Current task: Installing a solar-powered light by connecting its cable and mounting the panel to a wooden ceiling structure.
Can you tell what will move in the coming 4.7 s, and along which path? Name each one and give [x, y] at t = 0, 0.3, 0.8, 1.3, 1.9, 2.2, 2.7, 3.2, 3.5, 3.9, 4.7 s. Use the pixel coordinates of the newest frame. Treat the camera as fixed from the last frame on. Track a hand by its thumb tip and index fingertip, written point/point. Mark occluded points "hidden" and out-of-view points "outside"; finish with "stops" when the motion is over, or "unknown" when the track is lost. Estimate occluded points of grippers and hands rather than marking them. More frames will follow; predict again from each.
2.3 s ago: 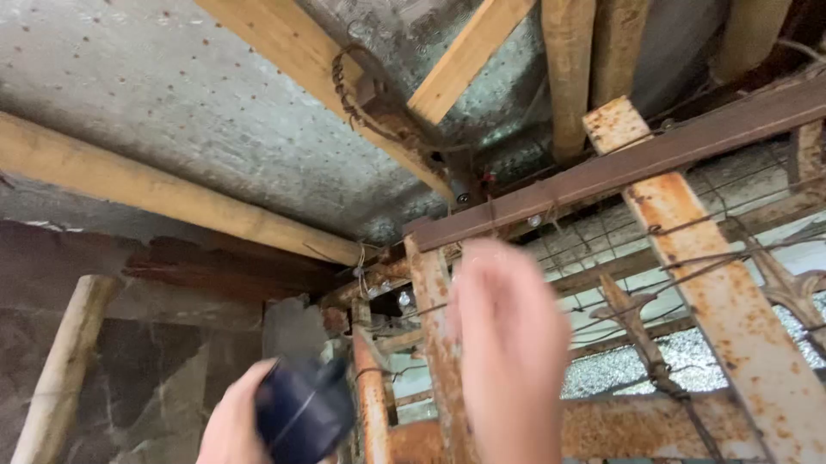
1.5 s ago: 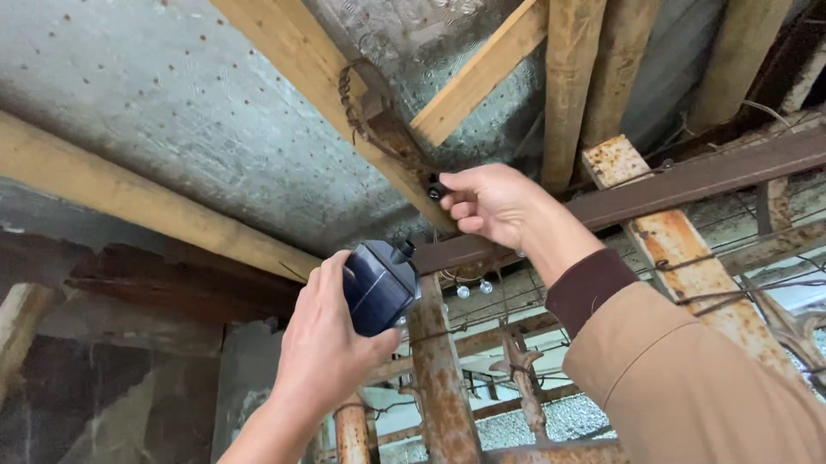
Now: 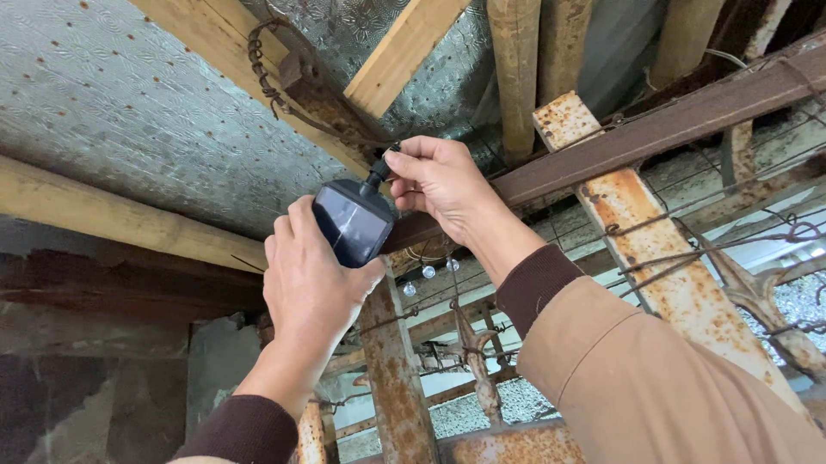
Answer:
black solar panel with orange clip: [352, 223] [352, 225] [350, 220] [359, 213] [353, 224] [355, 226] [352, 202] [356, 187] [350, 181] [348, 192] [334, 194]
thin black cable with connector: [388, 157] [386, 164] [384, 162] [392, 159] [383, 169] [384, 175] [381, 159] [394, 140] [391, 139] [403, 147] [382, 153]
left hand: [377, 268]/[310, 204] [376, 268]/[311, 205] [379, 260]/[310, 196] [385, 260]/[313, 191] [378, 270]/[310, 199] [381, 270]/[316, 206] [372, 254]/[308, 176] [368, 243]/[310, 155] [353, 239]/[311, 146] [348, 245]/[311, 150] [340, 247]/[302, 155]
right hand: [385, 156]/[392, 160] [383, 159]/[390, 164] [379, 159]/[384, 164] [392, 141]/[392, 150] [385, 152]/[385, 165] [384, 162]/[383, 174] [376, 141]/[386, 162] [392, 117]/[386, 139] [391, 119]/[388, 136] [377, 142]/[390, 154] [370, 148]/[378, 166]

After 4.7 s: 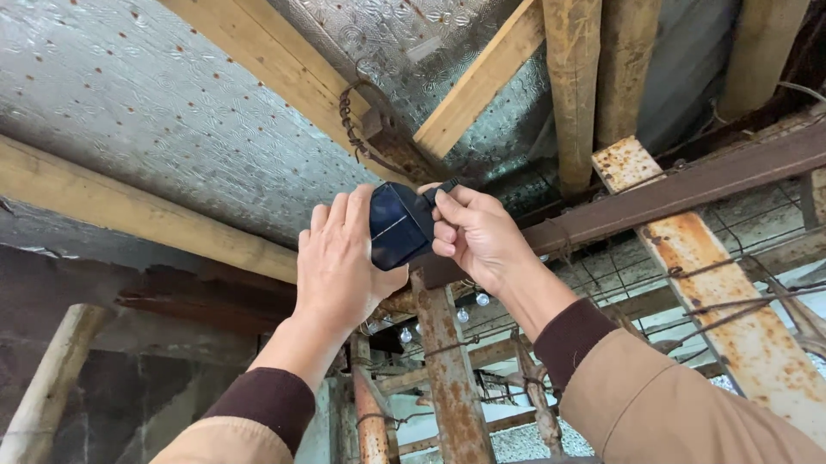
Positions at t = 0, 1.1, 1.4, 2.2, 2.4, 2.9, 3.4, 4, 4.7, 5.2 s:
black solar panel with orange clip: [396, 226] [388, 216] [389, 214] [370, 209] [373, 221] [372, 219] [378, 227] [379, 228] [372, 223] [373, 164]
thin black cable with connector: [441, 191] [441, 185] [436, 184] [426, 183] [423, 194] [427, 187] [431, 191] [429, 197] [424, 193] [430, 160]
left hand: [400, 273]/[370, 192] [385, 267]/[366, 179] [383, 265]/[366, 175] [369, 263]/[349, 174] [366, 271]/[346, 186] [369, 270]/[346, 184] [374, 274]/[349, 190] [378, 280]/[351, 190] [362, 274]/[346, 183] [365, 215]/[357, 112]
right hand: [430, 186]/[437, 202] [426, 181]/[430, 195] [423, 173]/[433, 197] [411, 185]/[419, 197] [406, 194]/[411, 209] [416, 182]/[418, 206] [412, 187]/[421, 218] [433, 177]/[422, 196] [407, 195]/[411, 212] [412, 172]/[410, 179]

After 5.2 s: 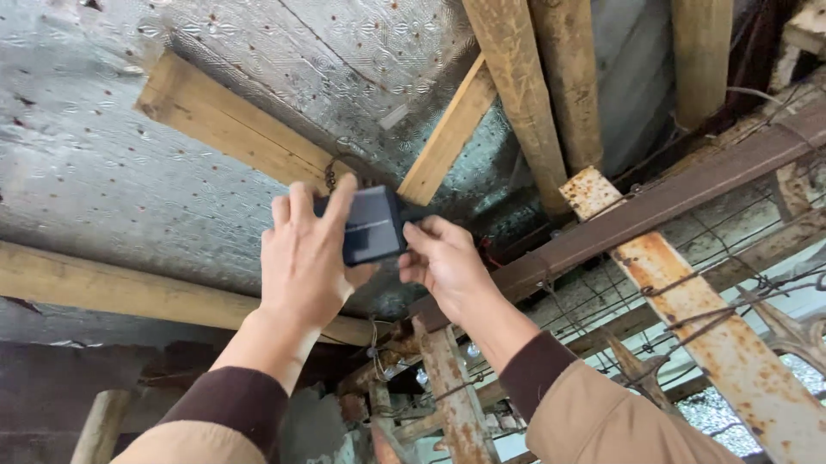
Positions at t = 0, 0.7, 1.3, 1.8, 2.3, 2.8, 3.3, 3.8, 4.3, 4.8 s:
black solar panel with orange clip: [366, 226] [348, 191] [347, 207] [381, 193] [423, 127] [406, 146] [388, 152] [399, 155] [436, 111] [414, 114]
thin black cable with connector: [418, 213] [416, 169] [415, 189] [435, 184] [469, 177] [436, 190] [418, 199] [442, 214] [471, 186] [448, 181]
left hand: [365, 273]/[345, 184] [362, 238]/[315, 163] [346, 254]/[307, 184] [366, 244]/[340, 156] [377, 279]/[356, 223] [380, 388]/[371, 345] [397, 413]/[374, 385] outside/[415, 441] outside/[385, 458] [424, 412]/[416, 394]
right hand: [403, 226]/[403, 232] [387, 192]/[405, 186] [411, 200]/[427, 192] [431, 197]/[428, 175] [453, 182]/[483, 198] [430, 197]/[457, 210] [415, 208]/[427, 222] [423, 207]/[438, 217] [452, 171]/[463, 187] [425, 167]/[434, 179]

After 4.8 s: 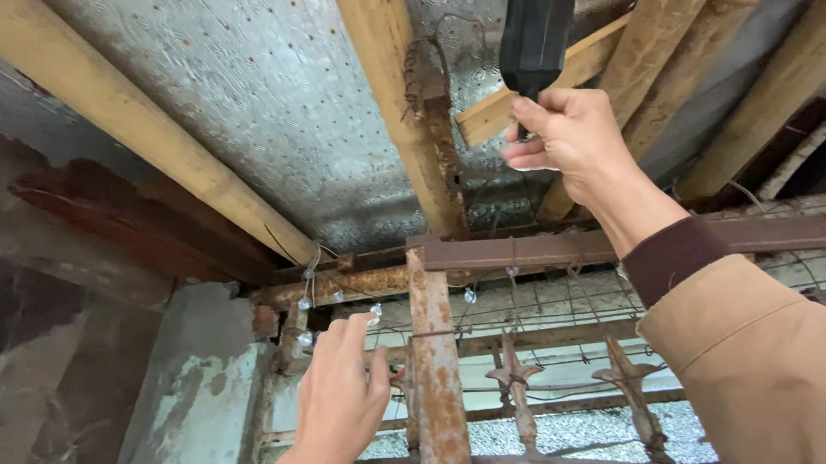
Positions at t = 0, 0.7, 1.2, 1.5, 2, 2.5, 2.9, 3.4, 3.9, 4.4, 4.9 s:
black solar panel with orange clip: [536, 39] [361, 124] [296, 124] [311, 131] [248, 112] [181, 97] [322, 200] [287, 183] [220, 193] [302, 236] [240, 117]
thin black cable with connector: [524, 129] [423, 176] [399, 181] [420, 184] [418, 173] [414, 171] [469, 226] [454, 220] [418, 202] [446, 241] [419, 159]
left hand: [382, 347]/[375, 328] [405, 148]/[389, 151] [293, 115]/[301, 128] [307, 127]/[323, 137] [228, 111]/[250, 128] [145, 95]/[222, 113] [309, 187]/[343, 216] [274, 170]/[293, 205] [204, 179]/[225, 191] [292, 226]/[312, 237] [223, 109]/[265, 128]
right hand: [511, 102]/[509, 121] [408, 189]/[450, 199] [405, 210]/[406, 201] [441, 197]/[442, 206] [465, 216]/[475, 215] [472, 219]/[474, 221] [510, 189]/[532, 194] [523, 180]/[510, 177] [513, 171]/[513, 170] [516, 171]/[507, 170] [494, 173]/[480, 153]

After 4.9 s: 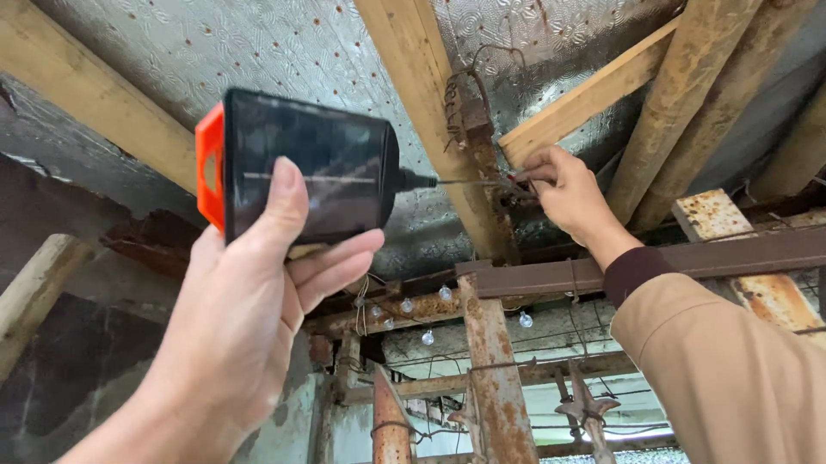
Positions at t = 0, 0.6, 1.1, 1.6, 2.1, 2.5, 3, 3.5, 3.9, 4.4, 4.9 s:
black solar panel with orange clip: [303, 168] [274, 164] [312, 100] [384, 23] [345, 24] [321, 71] [376, 124] [390, 133] [393, 138] [462, 125] [536, 134]
thin black cable with connector: [462, 182] [465, 189] [491, 140] [460, 102] [461, 159] [391, 162] [420, 197] [450, 211] [452, 236] hidden hidden
left hand: [291, 164]/[324, 173] [252, 161]/[267, 169] [313, 80]/[342, 88] outside/[395, 23] [378, 12]/[363, 46] [341, 85]/[328, 93] [384, 134]/[362, 156] [401, 137]/[384, 157] [401, 133]/[374, 105] [472, 110]/[452, 113] [520, 131]/[463, 112]
right hand: [542, 189]/[526, 170] [535, 185]/[533, 162] [531, 183]/[524, 168] [514, 218]/[520, 213] [496, 209]/[497, 195] [498, 216]/[499, 166] [520, 220]/[515, 186] [537, 213]/[516, 182] [547, 173]/[537, 155] [433, 218]/[516, 102] [475, 175]/[572, 133]

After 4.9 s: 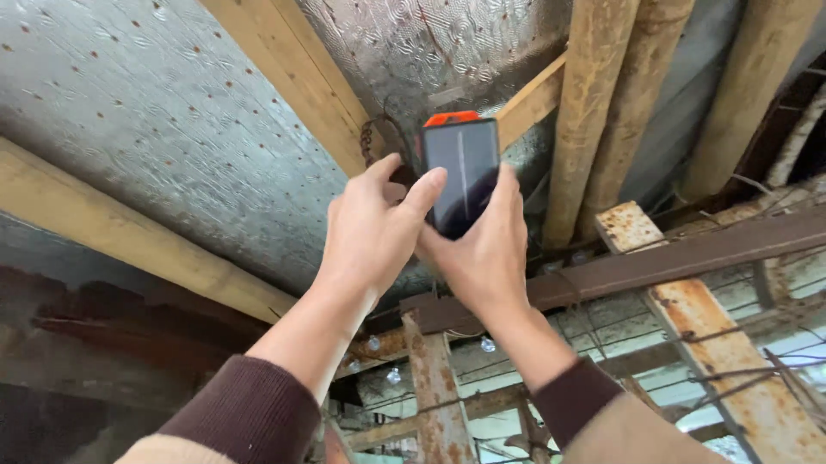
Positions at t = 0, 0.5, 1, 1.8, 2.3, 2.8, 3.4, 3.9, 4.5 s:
black solar panel with orange clip: [461, 171] [481, 112] [451, 124] [458, 108] [446, 118] [435, 119] [438, 117] [441, 102] [440, 108]
left hand: [439, 173]/[394, 156] [427, 323]/[408, 311] [453, 408]/[415, 368] [484, 430]/[430, 399] [487, 427]/[427, 401] [490, 429]/[430, 401] [503, 421]/[443, 399] stops
right hand: [409, 216]/[498, 166] [445, 163]/[509, 124] [420, 166]/[482, 91] [435, 152]/[481, 125] [431, 133]/[449, 132] [417, 143]/[454, 158] [419, 125]/[482, 143] [418, 120]/[477, 134] [420, 125]/[454, 149]

